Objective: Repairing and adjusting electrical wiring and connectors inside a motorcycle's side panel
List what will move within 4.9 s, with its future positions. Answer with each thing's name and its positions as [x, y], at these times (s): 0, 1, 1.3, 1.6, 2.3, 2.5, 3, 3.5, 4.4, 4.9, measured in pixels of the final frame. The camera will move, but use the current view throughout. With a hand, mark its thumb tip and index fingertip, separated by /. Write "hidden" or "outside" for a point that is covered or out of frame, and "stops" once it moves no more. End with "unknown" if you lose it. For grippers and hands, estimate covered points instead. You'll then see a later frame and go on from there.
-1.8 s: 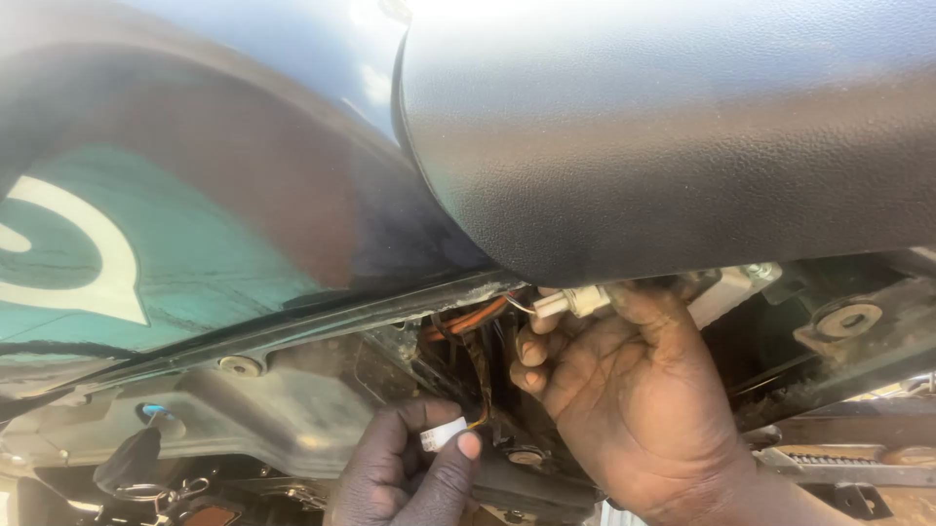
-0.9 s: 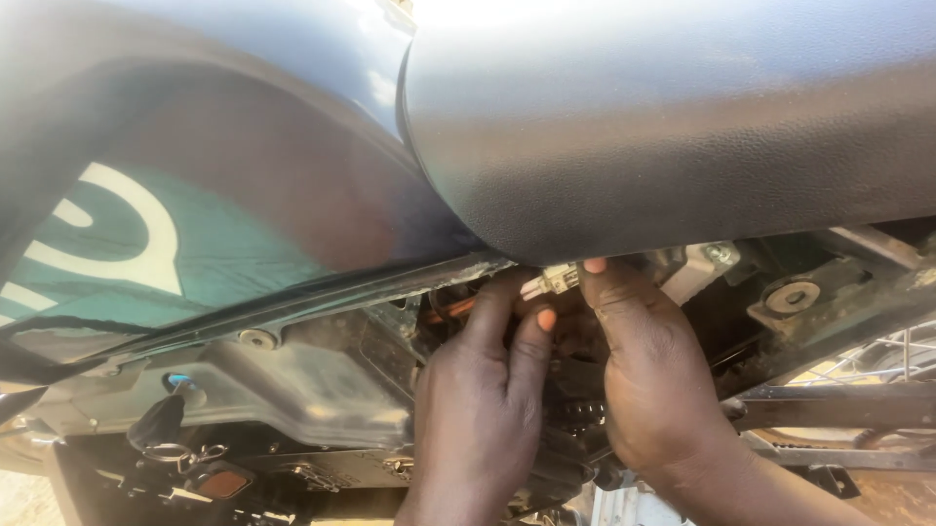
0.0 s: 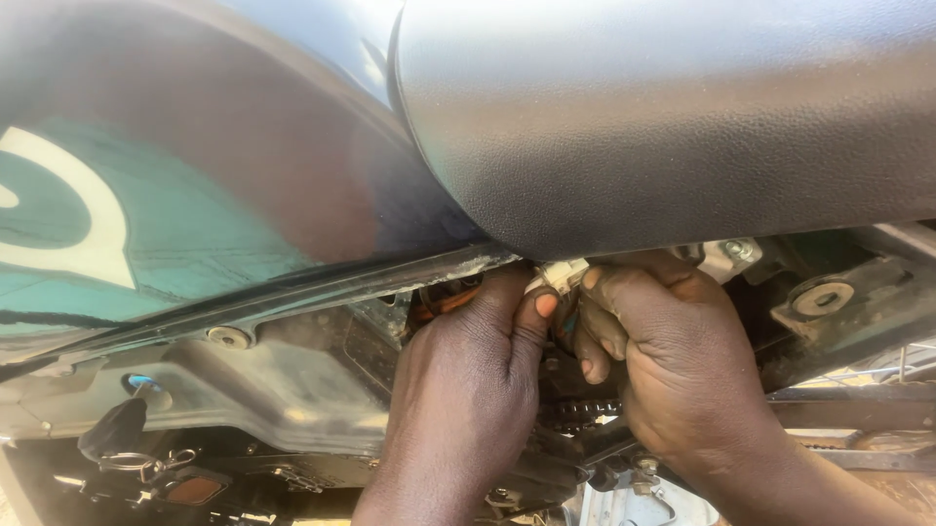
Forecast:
white rectangular multi-pin connector: hidden [454, 386] [442, 383] [431, 379] [407, 371] [381, 383] [369, 404] [365, 416] [397, 405] [404, 409]
cream plug with red and white wires: [540, 282] [482, 352] [429, 332] [426, 328] [525, 332] stops
cream socket with orange wires: [567, 273] [649, 278] [722, 280] [715, 279] [668, 304] stops
left hand: [544, 297]/[534, 294] [516, 379]/[516, 329] [467, 336]/[480, 308] [458, 337]/[467, 295] [452, 363]/[454, 297] [414, 373]/[431, 329] [410, 401]/[424, 363] [413, 408]/[423, 378] [425, 395]/[449, 369] [428, 407]/[453, 376]
right hand: [587, 278]/[608, 309] [689, 245]/[596, 279] [728, 241]/[690, 309] [736, 241]/[718, 293] [489, 406]/[494, 298] [456, 377]/[443, 316] [459, 351]/[430, 258] [428, 395]/[441, 269] [488, 346]/[470, 300] [479, 334]/[476, 302]

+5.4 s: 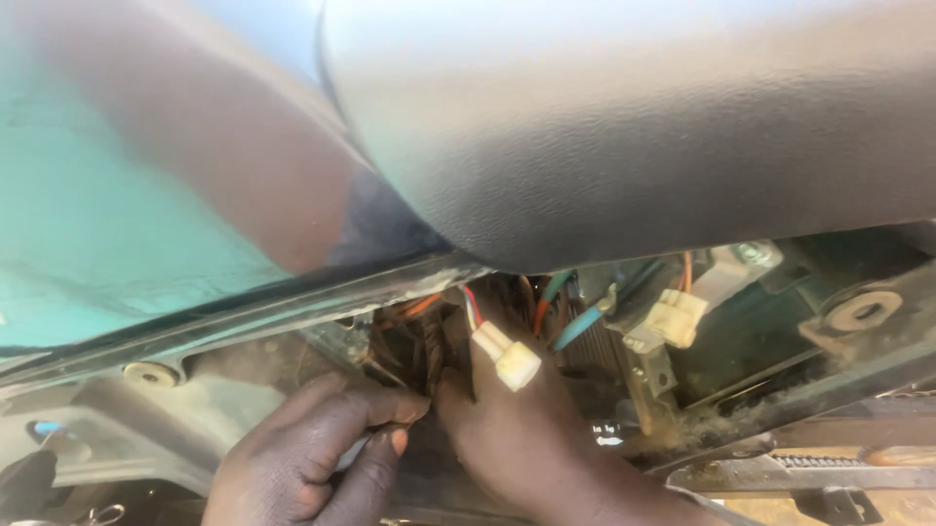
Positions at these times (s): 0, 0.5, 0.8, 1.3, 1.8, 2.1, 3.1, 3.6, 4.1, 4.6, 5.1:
white rectangular multi-pin connector: [351, 453] hidden hidden hidden hidden [370, 418] hidden hidden [459, 389] [466, 376] [458, 400]
left hand: [402, 433]/[421, 409] [398, 440]/[424, 416] [397, 448]/[426, 417] [403, 446]/[431, 414] [415, 441]/[439, 406] [405, 428]/[400, 376] [499, 444]/[493, 439] [461, 431]/[450, 422] outside/[418, 478] outside outside
right hand: [454, 372]/[427, 312] [453, 364]/[440, 272] [439, 380]/[391, 322] [422, 373]/[409, 299] [455, 333]/[456, 300] [412, 436]/[388, 383] [462, 473]/[453, 433] [454, 467]/[462, 432] [466, 426]/[465, 408] [474, 417]/[478, 406] [466, 429]/[472, 422]

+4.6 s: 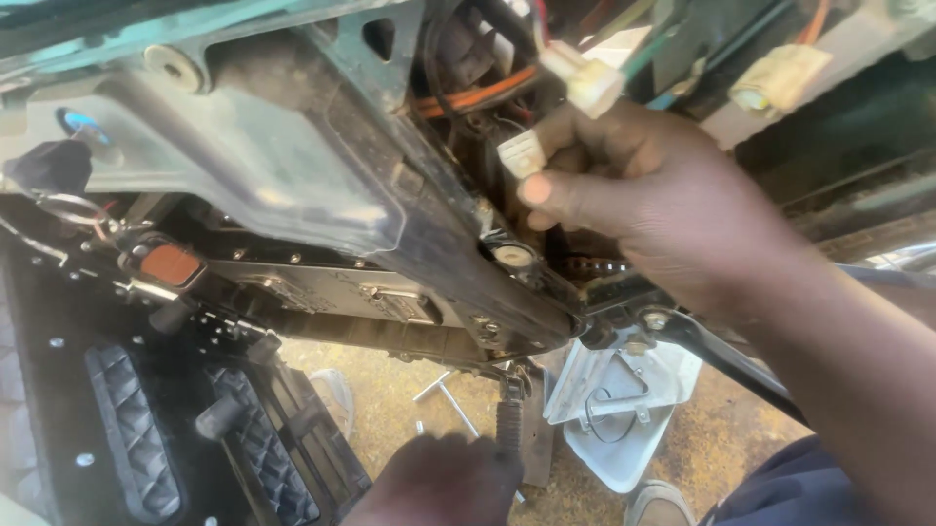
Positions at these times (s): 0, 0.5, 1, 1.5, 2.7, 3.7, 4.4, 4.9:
white rectangular multi-pin connector: [522, 153] [502, 187] [490, 209] stops
left hand: [519, 479]/[514, 440] [524, 417]/[500, 361] [510, 406]/[512, 337] [484, 436]/[503, 356] [501, 491]/[477, 455] [469, 483]/[474, 416] [515, 388]/[502, 356] [509, 393]/[502, 358]
right hand: [523, 194]/[530, 183] [509, 213]/[517, 208] [512, 213]/[513, 222] outside outside outside/[518, 499] outside/[460, 487] outside/[467, 476]

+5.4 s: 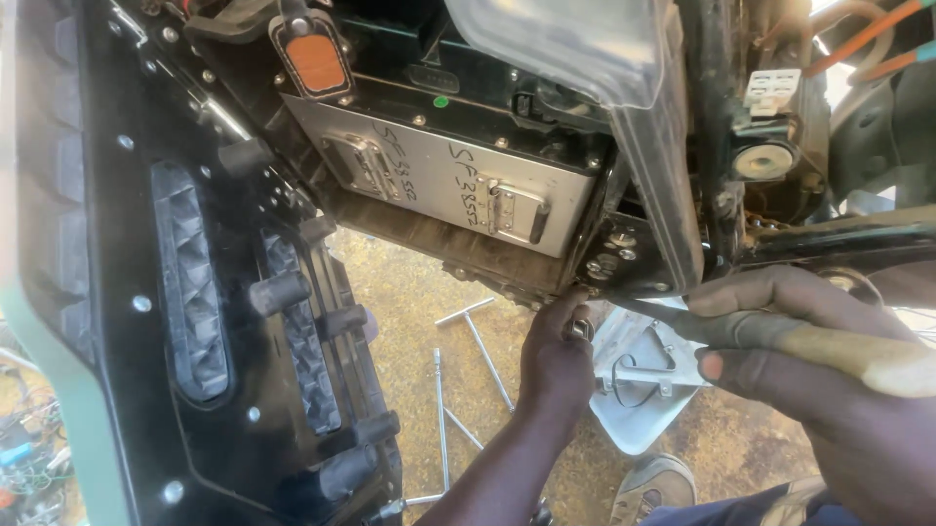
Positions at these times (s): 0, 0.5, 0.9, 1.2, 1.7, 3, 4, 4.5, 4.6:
knife with taped pale handle: [768, 335] [723, 374] [738, 372] [721, 377] [766, 312] [746, 351] [747, 353] [676, 394] [620, 432]
left hand: [570, 347]/[583, 292] [570, 355]/[570, 292] [578, 358]/[572, 291] [579, 361]/[572, 290] [579, 356]/[583, 286] [589, 363]/[582, 289] [582, 359]/[585, 291] [564, 333]/[569, 298] [559, 340]/[560, 330]
right hand: [707, 349]/[693, 306] [659, 392]/[664, 345] [685, 398]/[676, 344] [667, 402]/[661, 356] [739, 339]/[730, 292] [699, 379]/[696, 338] [695, 376]/[697, 329] [630, 422]/[618, 375] [626, 516]/[565, 405]

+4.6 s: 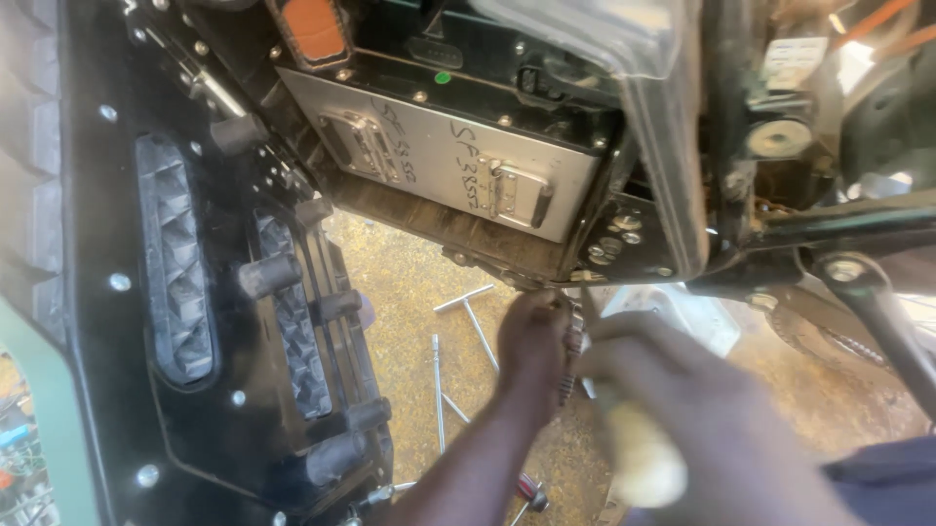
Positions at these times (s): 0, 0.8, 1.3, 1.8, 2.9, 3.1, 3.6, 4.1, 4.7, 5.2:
knife with taped pale handle: [622, 416] [493, 450] [521, 363] [489, 382] [494, 376] [491, 377] [477, 370] [480, 356] [521, 378] [574, 399]
left hand: [559, 325]/[561, 314] [516, 482]/[507, 400] [485, 412]/[482, 420] [452, 425]/[463, 403] [460, 422]/[484, 395] [453, 419]/[475, 404] [451, 395]/[458, 383] [443, 399]/[459, 381] [506, 409]/[504, 394] [601, 479]/[577, 430]
right hand: [626, 500]/[565, 389] [516, 436]/[506, 397] [535, 462]/[500, 421] [511, 356]/[510, 383] [528, 333]/[513, 355] [528, 334]/[514, 357] [515, 333]/[501, 347] [526, 331]/[500, 338] [548, 319]/[530, 318] [574, 331]/[566, 341]

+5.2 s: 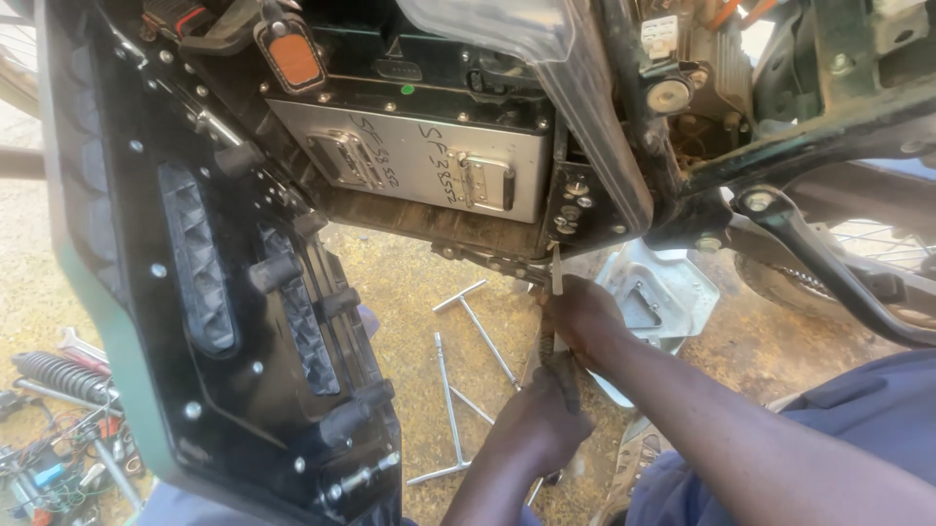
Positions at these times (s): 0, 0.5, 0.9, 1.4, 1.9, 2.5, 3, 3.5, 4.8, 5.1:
knife with taped pale handle: [557, 358] [598, 407] [607, 411] [612, 423] [597, 426] [656, 436] [635, 422] [650, 419] [719, 427] [715, 426]
left hand: [585, 419]/[563, 386] [591, 385]/[585, 397] [571, 368]/[574, 374] [606, 391]/[609, 418] [564, 370]/[567, 389] [572, 373]/[573, 395] [559, 328]/[548, 293] [569, 295]/[551, 258] [562, 288]/[556, 257] [559, 283]/[557, 258]
right hand: [552, 300]/[546, 311] [565, 304]/[564, 317] [571, 311]/[565, 317] [579, 311]/[585, 330] [574, 322]/[581, 320] [582, 346]/[571, 353] [589, 316]/[583, 326] [588, 327]/[591, 299] [612, 313]/[620, 309] [613, 308]/[611, 302]

